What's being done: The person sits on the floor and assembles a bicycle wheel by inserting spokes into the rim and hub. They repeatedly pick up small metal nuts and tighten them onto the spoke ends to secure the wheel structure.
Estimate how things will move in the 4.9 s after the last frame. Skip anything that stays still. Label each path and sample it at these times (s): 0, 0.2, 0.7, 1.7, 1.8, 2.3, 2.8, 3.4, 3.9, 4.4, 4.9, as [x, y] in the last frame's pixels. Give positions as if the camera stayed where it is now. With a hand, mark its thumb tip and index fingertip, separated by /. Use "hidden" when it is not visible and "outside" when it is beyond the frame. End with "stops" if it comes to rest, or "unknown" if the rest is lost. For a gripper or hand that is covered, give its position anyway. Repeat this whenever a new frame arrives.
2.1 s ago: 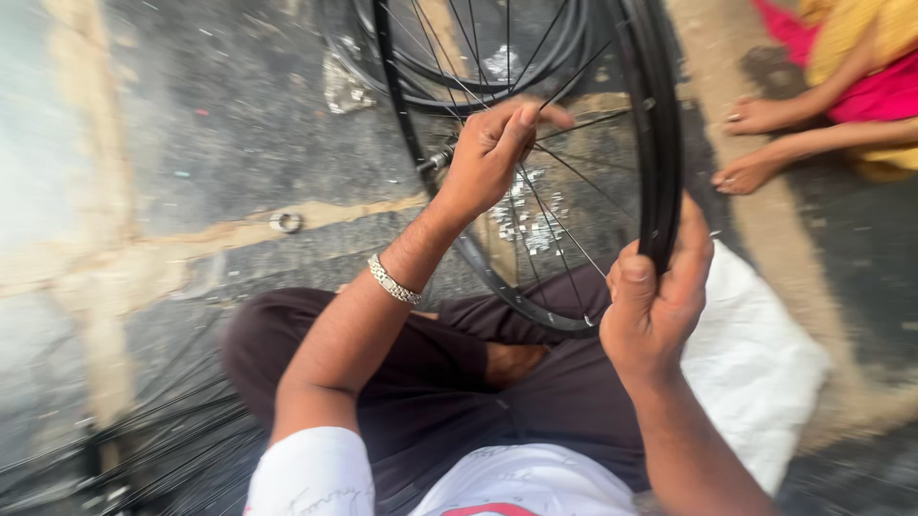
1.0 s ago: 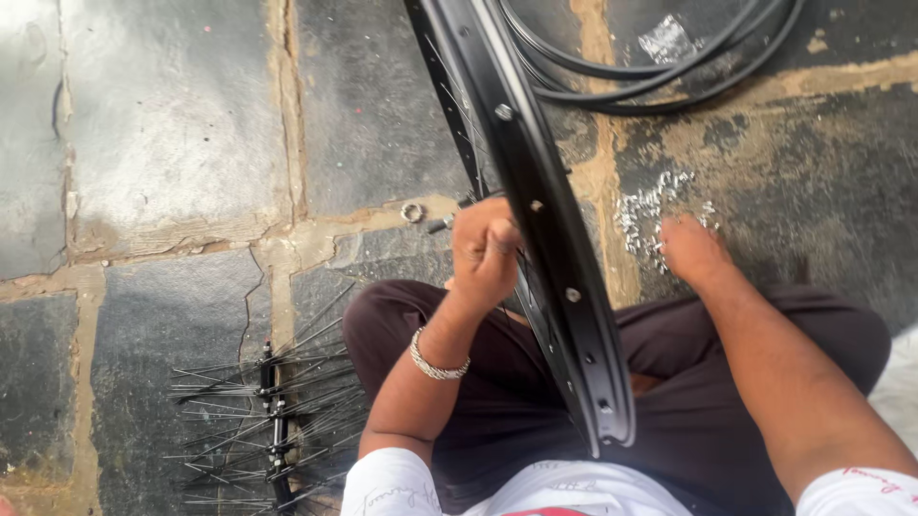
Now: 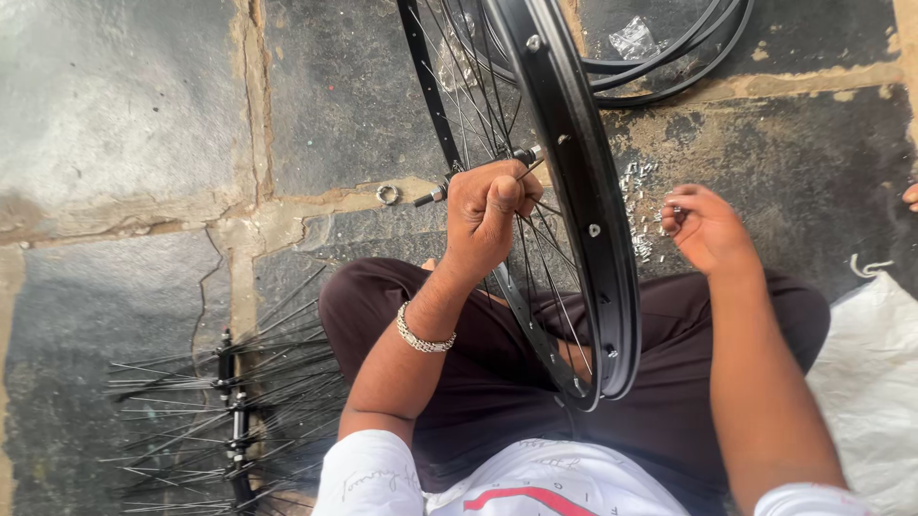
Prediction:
small silver spoke nut: [677, 212] [714, 214] [730, 265] [625, 334] [625, 334] [617, 324] [619, 319] [610, 321] [613, 323] hidden hidden
left hand: [508, 179]/[510, 211] [507, 176]/[526, 202] [510, 179]/[524, 208] [515, 184]/[527, 213] stops
right hand: [683, 200]/[681, 195] [722, 212]/[717, 210] [752, 279]/[735, 270] [627, 332]/[641, 313] [625, 333]/[639, 314] [625, 334]/[639, 314] [627, 336]/[641, 317] [612, 334]/[629, 327] [626, 348]/[648, 333] [617, 343]/[634, 324] [617, 361]/[631, 324]

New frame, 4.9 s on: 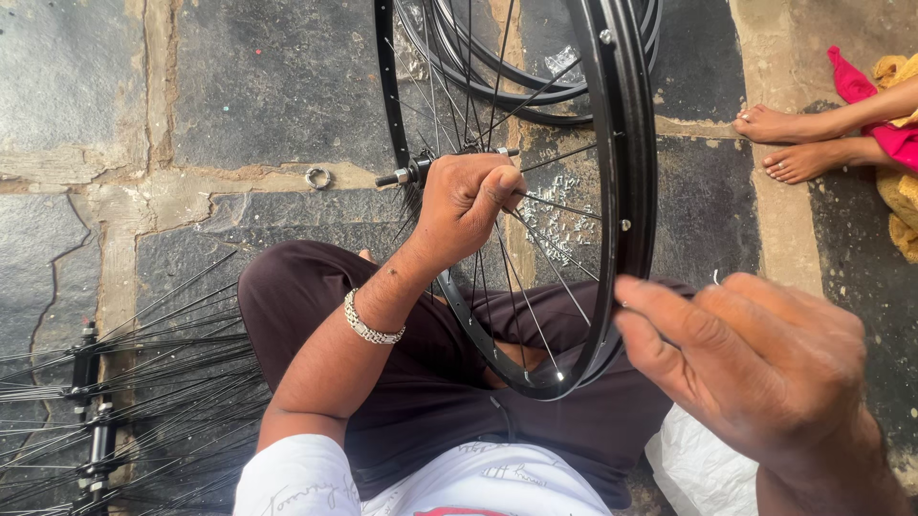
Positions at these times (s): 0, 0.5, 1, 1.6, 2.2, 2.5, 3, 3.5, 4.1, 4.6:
black spoked bicycle wheel: [512, 152] [516, 152] [520, 153] [524, 153] [524, 153] [525, 153] [527, 152] [533, 153] [531, 153] [523, 152]
right hand: [622, 324]/[642, 288] [623, 325]/[642, 293] [631, 325]/[652, 296] [636, 319]/[647, 297] [636, 321]/[658, 294] [634, 323]/[652, 294] [728, 288]/[726, 263] [585, 418]/[566, 421] [680, 309]/[674, 313] [615, 341]/[609, 321]

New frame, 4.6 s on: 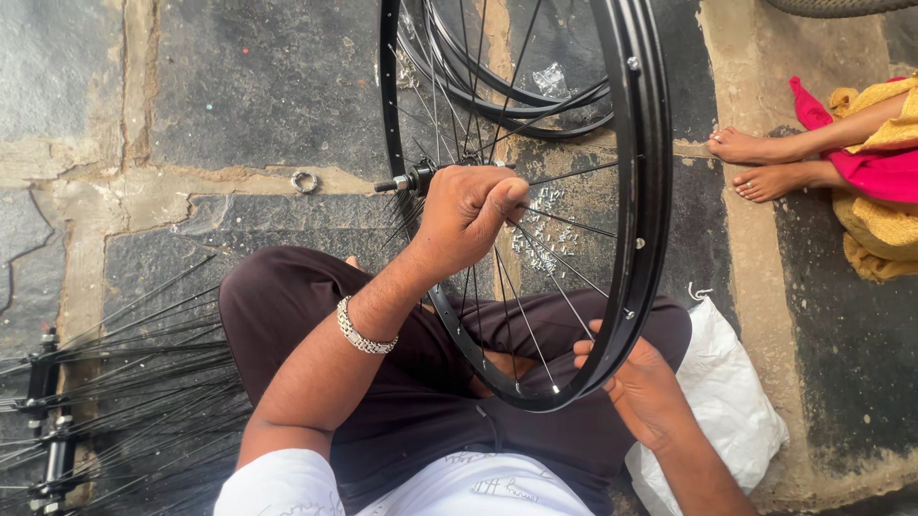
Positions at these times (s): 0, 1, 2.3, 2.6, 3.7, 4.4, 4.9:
small silver spoke nut: [628, 314] [605, 324] [619, 320] [625, 320] [627, 317] [620, 317] [617, 316]
small silver spoke nut: hidden [672, 248] [656, 178] [666, 173] [677, 184] [670, 178] [663, 175]
right hand: [603, 350]/[596, 331] [693, 262]/[679, 244] [670, 197]/[680, 160] [681, 189]/[687, 158] [688, 203]/[704, 169] [677, 210]/[691, 156] [671, 196]/[701, 169]

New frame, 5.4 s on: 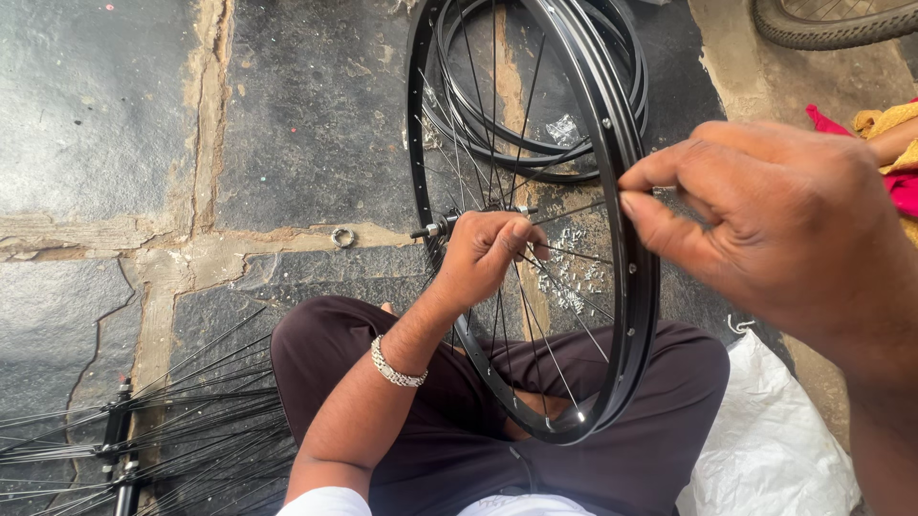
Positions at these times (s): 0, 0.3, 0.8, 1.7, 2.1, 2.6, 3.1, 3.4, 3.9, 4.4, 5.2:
black spoked bicycle wheel: [531, 204] [529, 201] [532, 200] [531, 217] [543, 219] [554, 216] [549, 214] [534, 218] [529, 220] [529, 219] [530, 231]
left hand: [529, 219]/[541, 248] [582, 228]/[583, 194] [609, 205]/[614, 194] [596, 202]/[599, 216] [602, 192]/[603, 208] [589, 183]/[593, 190] [582, 169]/[582, 173] [559, 153]/[562, 175] [552, 151]/[565, 164] [470, 278]/[442, 278] [476, 285]/[481, 292]
right hand: [630, 209]/[644, 183] [627, 201]/[632, 183] [634, 203]/[652, 179] [623, 209]/[644, 185] [626, 201]/[645, 180] [633, 197]/[655, 171] [595, 345]/[584, 353] [559, 443]/[541, 439] [570, 417]/[547, 398] [542, 376]/[555, 372] [524, 382]/[529, 386]

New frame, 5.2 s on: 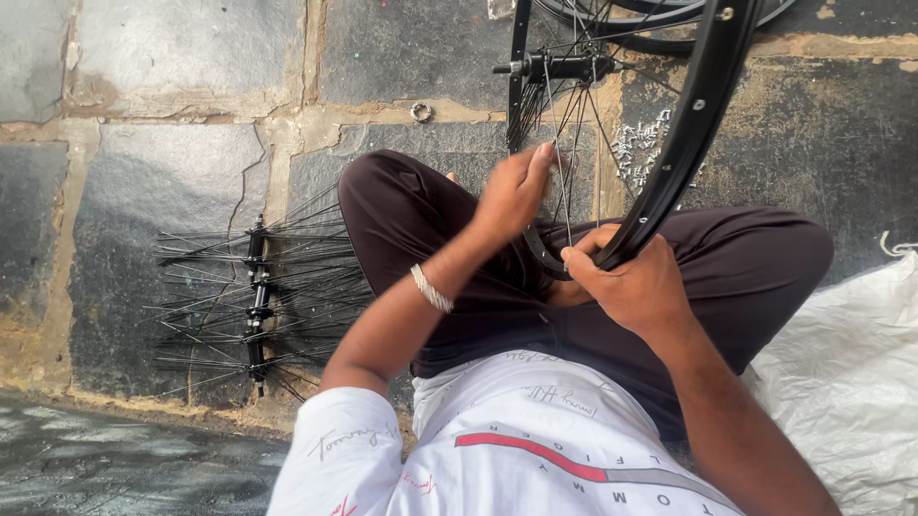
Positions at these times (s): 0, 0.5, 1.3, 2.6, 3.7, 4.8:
black spoked bicycle wheel: [610, 79] [604, 75] [598, 65] [581, 88] [567, 87] [571, 79]
left hand: [551, 152]/[560, 161] [524, 103]/[539, 84] [560, 150]/[544, 140] [607, 169]/[638, 169] [610, 160]/[638, 167] [639, 162]/[667, 165]
right hand: [568, 255]/[577, 262] [567, 246]/[574, 253] [591, 215]/[598, 223] [627, 333]/[623, 322] [678, 274]/[671, 273] [645, 178]/[662, 152]

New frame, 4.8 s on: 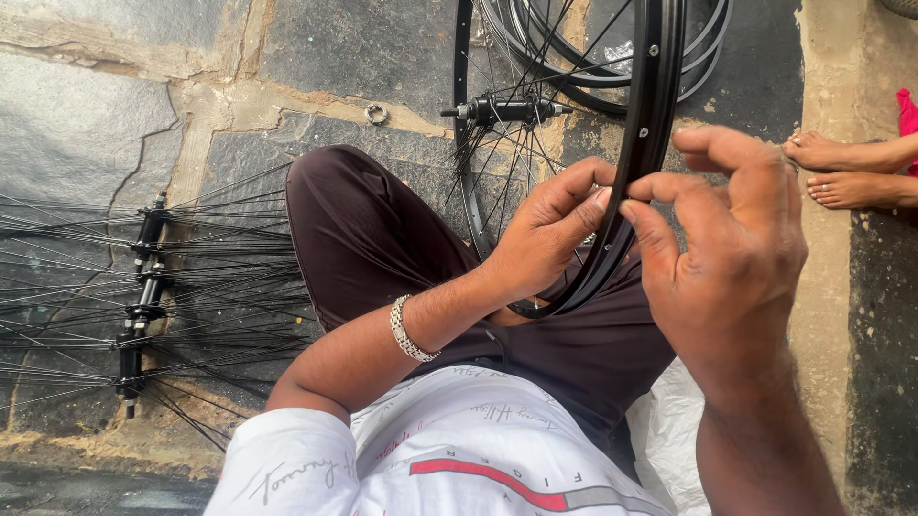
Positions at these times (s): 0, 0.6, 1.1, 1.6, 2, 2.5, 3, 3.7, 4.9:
black spoked bicycle wheel: [556, 115] [559, 114] [562, 114] [563, 118] [564, 120] [557, 124] [559, 129] [605, 102] [553, 114]
left hand: [608, 198]/[626, 204] [612, 189]/[641, 177] [612, 189]/[646, 175] [615, 188]/[650, 178] [613, 188]/[646, 182] [610, 183]/[643, 181] [611, 182]/[640, 186] [611, 188]/[625, 178] [563, 247]/[577, 230]
right hand: [624, 211]/[648, 190] [636, 208]/[645, 192] [633, 207]/[644, 184] [636, 200]/[643, 187] [637, 206]/[648, 187] [637, 194]/[642, 191] [643, 196]/[657, 196] [606, 189]/[620, 173] [629, 224]/[624, 219]

